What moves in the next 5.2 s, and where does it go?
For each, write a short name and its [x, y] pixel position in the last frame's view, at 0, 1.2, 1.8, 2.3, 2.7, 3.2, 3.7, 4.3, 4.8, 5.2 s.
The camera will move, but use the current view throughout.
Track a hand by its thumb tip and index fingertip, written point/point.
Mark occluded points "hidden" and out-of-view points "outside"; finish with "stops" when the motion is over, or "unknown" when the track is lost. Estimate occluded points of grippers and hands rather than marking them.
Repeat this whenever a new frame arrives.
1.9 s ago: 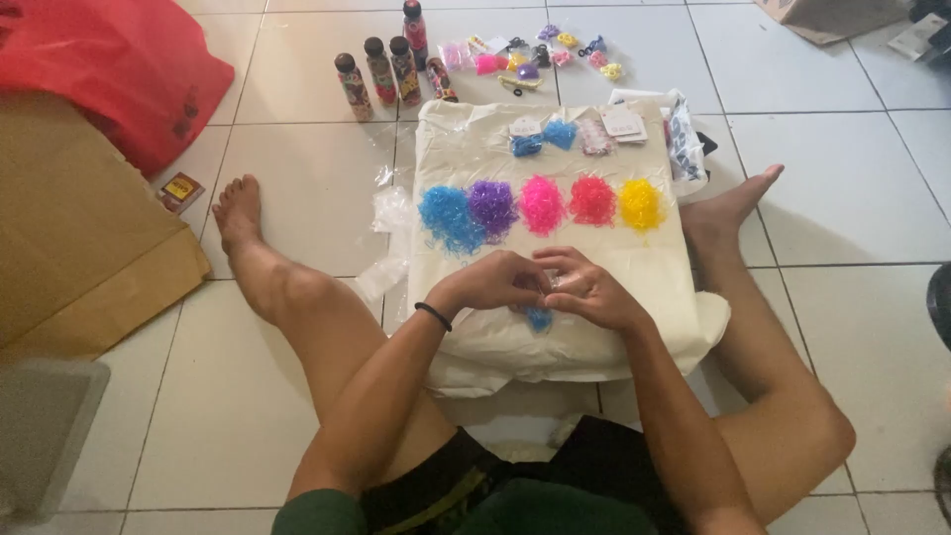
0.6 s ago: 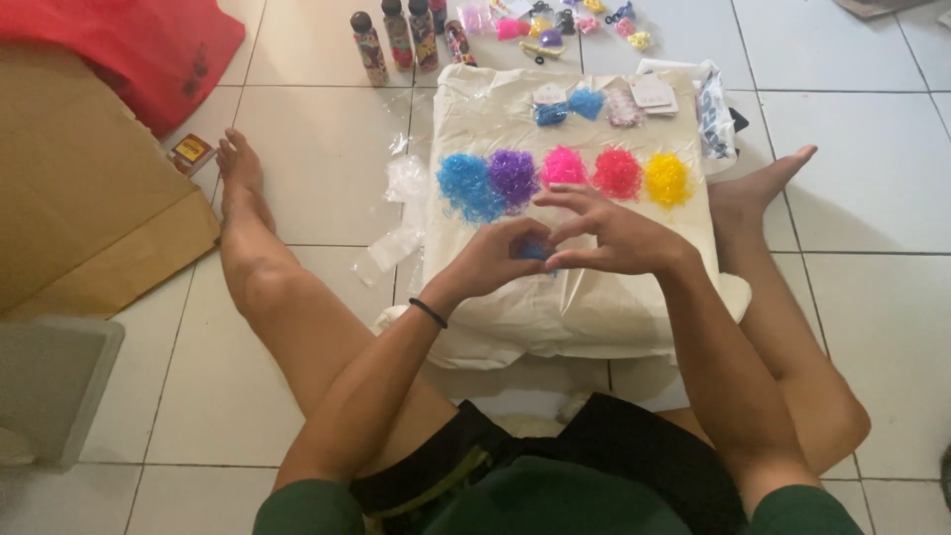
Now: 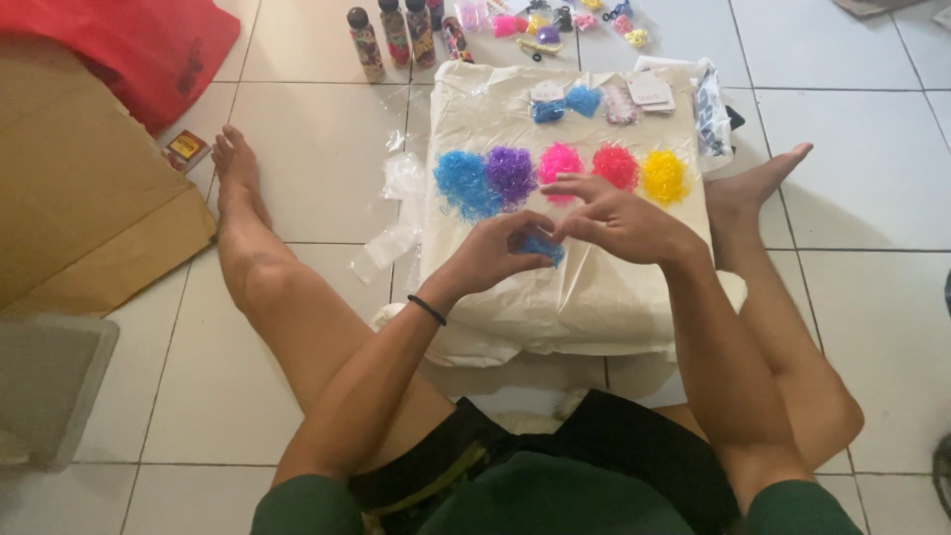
small clear bag of blue rubber bands: [544, 247] [561, 241] [587, 231] [592, 232] [593, 231] [592, 235] [592, 237] [600, 235] [597, 238] [588, 242]
left hand: [550, 269]/[554, 230] [542, 248]/[534, 220] [473, 195]/[475, 178] [469, 186]/[467, 181] [466, 182]/[463, 181] [542, 217]/[542, 211] [555, 193]/[552, 191] [472, 196]/[475, 180] [499, 192]/[494, 183] [579, 236]/[576, 229]
right hand: [563, 224]/[553, 244] [552, 231]/[548, 215] [560, 231]/[575, 216] [566, 231]/[579, 220] [569, 229]/[579, 221] [567, 230]/[579, 220] [569, 232]/[578, 221] [572, 230]/[586, 222] [568, 230]/[583, 221] [568, 240]/[576, 222]

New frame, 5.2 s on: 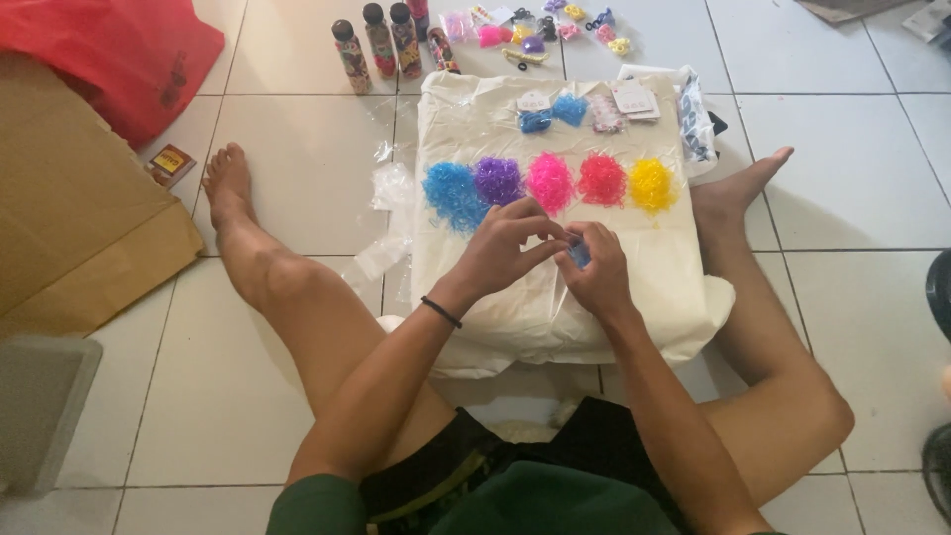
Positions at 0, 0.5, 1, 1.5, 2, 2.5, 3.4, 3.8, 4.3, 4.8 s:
small clear bag of blue rubber bands: [576, 253] [597, 250] [597, 251] [578, 255] [577, 253] [597, 253] [599, 251] [593, 254] [573, 266] [580, 264]
left hand: [566, 247]/[563, 240] [461, 202]/[459, 193] [462, 197]/[463, 195] [540, 234]/[539, 225] [555, 239]/[564, 238] [438, 210]/[446, 204] [426, 227]/[427, 216] [446, 213]/[443, 208] [558, 263]/[551, 257] [563, 260]/[552, 244]
right hand: [556, 251]/[564, 232] [565, 243]/[590, 226] [561, 245]/[585, 232] [544, 251]/[563, 234] [550, 250]/[566, 232] [562, 245]/[582, 231] [564, 241]/[583, 230] [560, 247]/[577, 231] [544, 263]/[555, 250] [554, 261]/[566, 250]

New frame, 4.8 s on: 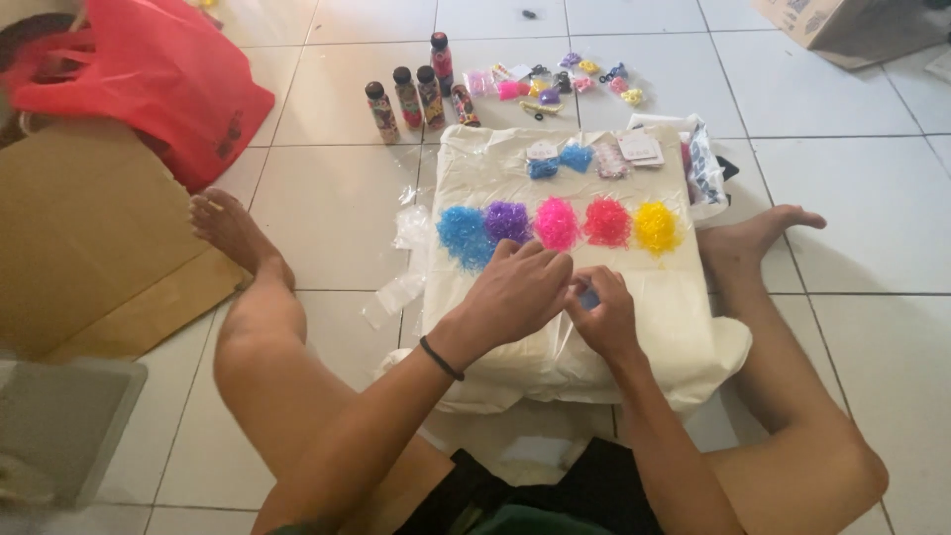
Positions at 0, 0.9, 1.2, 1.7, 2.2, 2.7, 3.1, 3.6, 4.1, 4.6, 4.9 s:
small clear bag of blue rubber bands: [587, 297] [584, 297] [586, 292] [598, 284] [596, 284] [598, 286] [598, 286] [596, 284] [594, 287] [606, 307] [588, 302]
left hand: [570, 293]/[559, 276] [572, 292]/[565, 285] [568, 274]/[572, 265] [467, 237]/[465, 234] [465, 243]/[468, 230] [465, 238]/[466, 234] [460, 233]/[463, 231] [542, 251]/[539, 243] [586, 274]/[587, 266] [589, 296]/[582, 271] [589, 319]/[589, 298]
right hand: [561, 293]/[573, 283] [565, 291]/[567, 284] [562, 286]/[571, 282] [566, 278]/[579, 273] [565, 280]/[578, 273] [566, 280]/[577, 274] [566, 279]/[577, 274] [563, 279]/[576, 273] [570, 282]/[575, 272] [607, 273]/[585, 271] [619, 285]/[605, 243]

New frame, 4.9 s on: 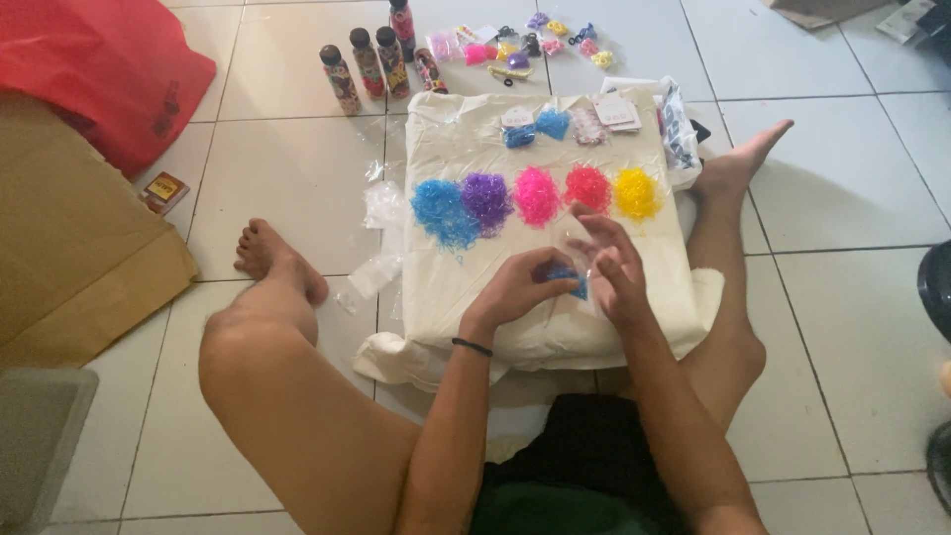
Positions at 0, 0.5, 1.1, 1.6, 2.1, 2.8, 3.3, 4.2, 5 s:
small clear bag of blue rubber bands: [571, 276] [560, 276] [553, 276] [551, 277] [548, 262] [545, 255] stops
left hand: [572, 293]/[571, 271] [570, 291]/[571, 267] [565, 292]/[570, 266] [563, 302]/[565, 285] [559, 284]/[556, 266] [560, 282]/[558, 257] [563, 273]/[560, 257] stops
right hand: [599, 256]/[583, 215] [589, 250]/[579, 255] [567, 300]/[558, 288] [569, 276]/[560, 286] [569, 261]/[554, 261] [564, 277]/[553, 264] [557, 260]/[558, 257] [567, 255]/[561, 257] [585, 262]/[557, 264]

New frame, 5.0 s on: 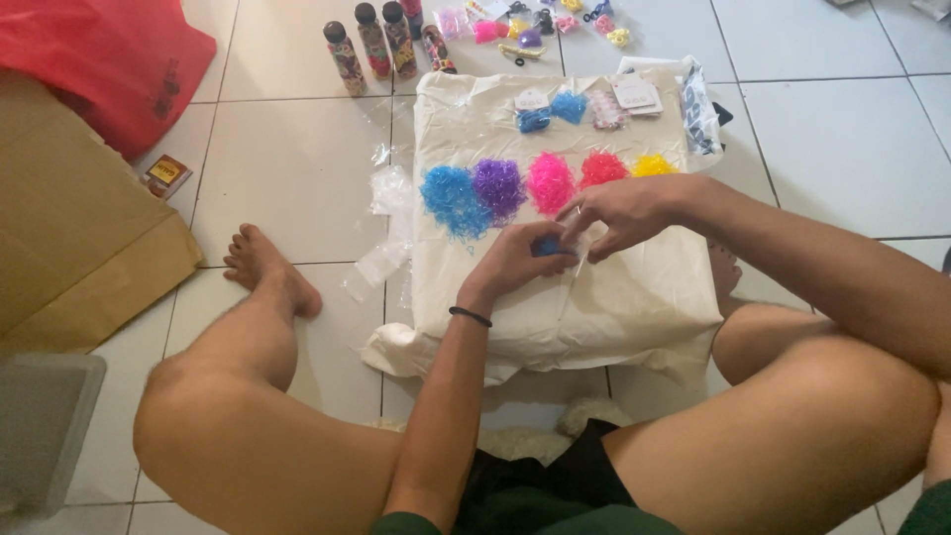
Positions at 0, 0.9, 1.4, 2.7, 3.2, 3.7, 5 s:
right hand: [596, 255]/[565, 256] [587, 255]/[565, 249] [589, 247]/[578, 250] [585, 256]/[564, 250] [589, 256]/[580, 259] [581, 246]/[575, 247] [578, 261]/[574, 259]

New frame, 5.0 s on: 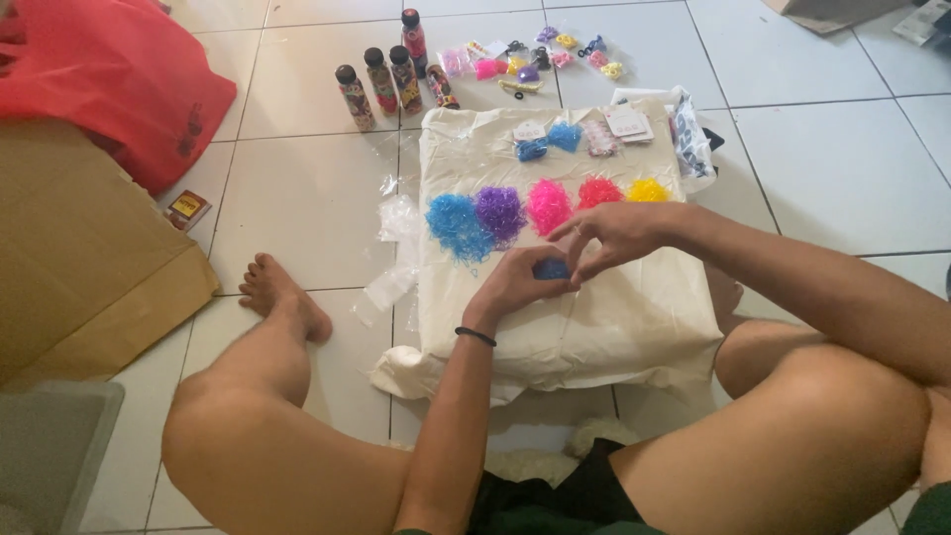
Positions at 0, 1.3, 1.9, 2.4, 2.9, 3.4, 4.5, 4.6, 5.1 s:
right hand: [573, 280]/[570, 278] [585, 258]/[587, 255] [579, 272]/[566, 268] [578, 285]/[564, 286] [582, 278]/[551, 268] [571, 273]/[551, 264] [575, 277]/[561, 273] [571, 266]/[561, 264] [583, 267]/[573, 270]

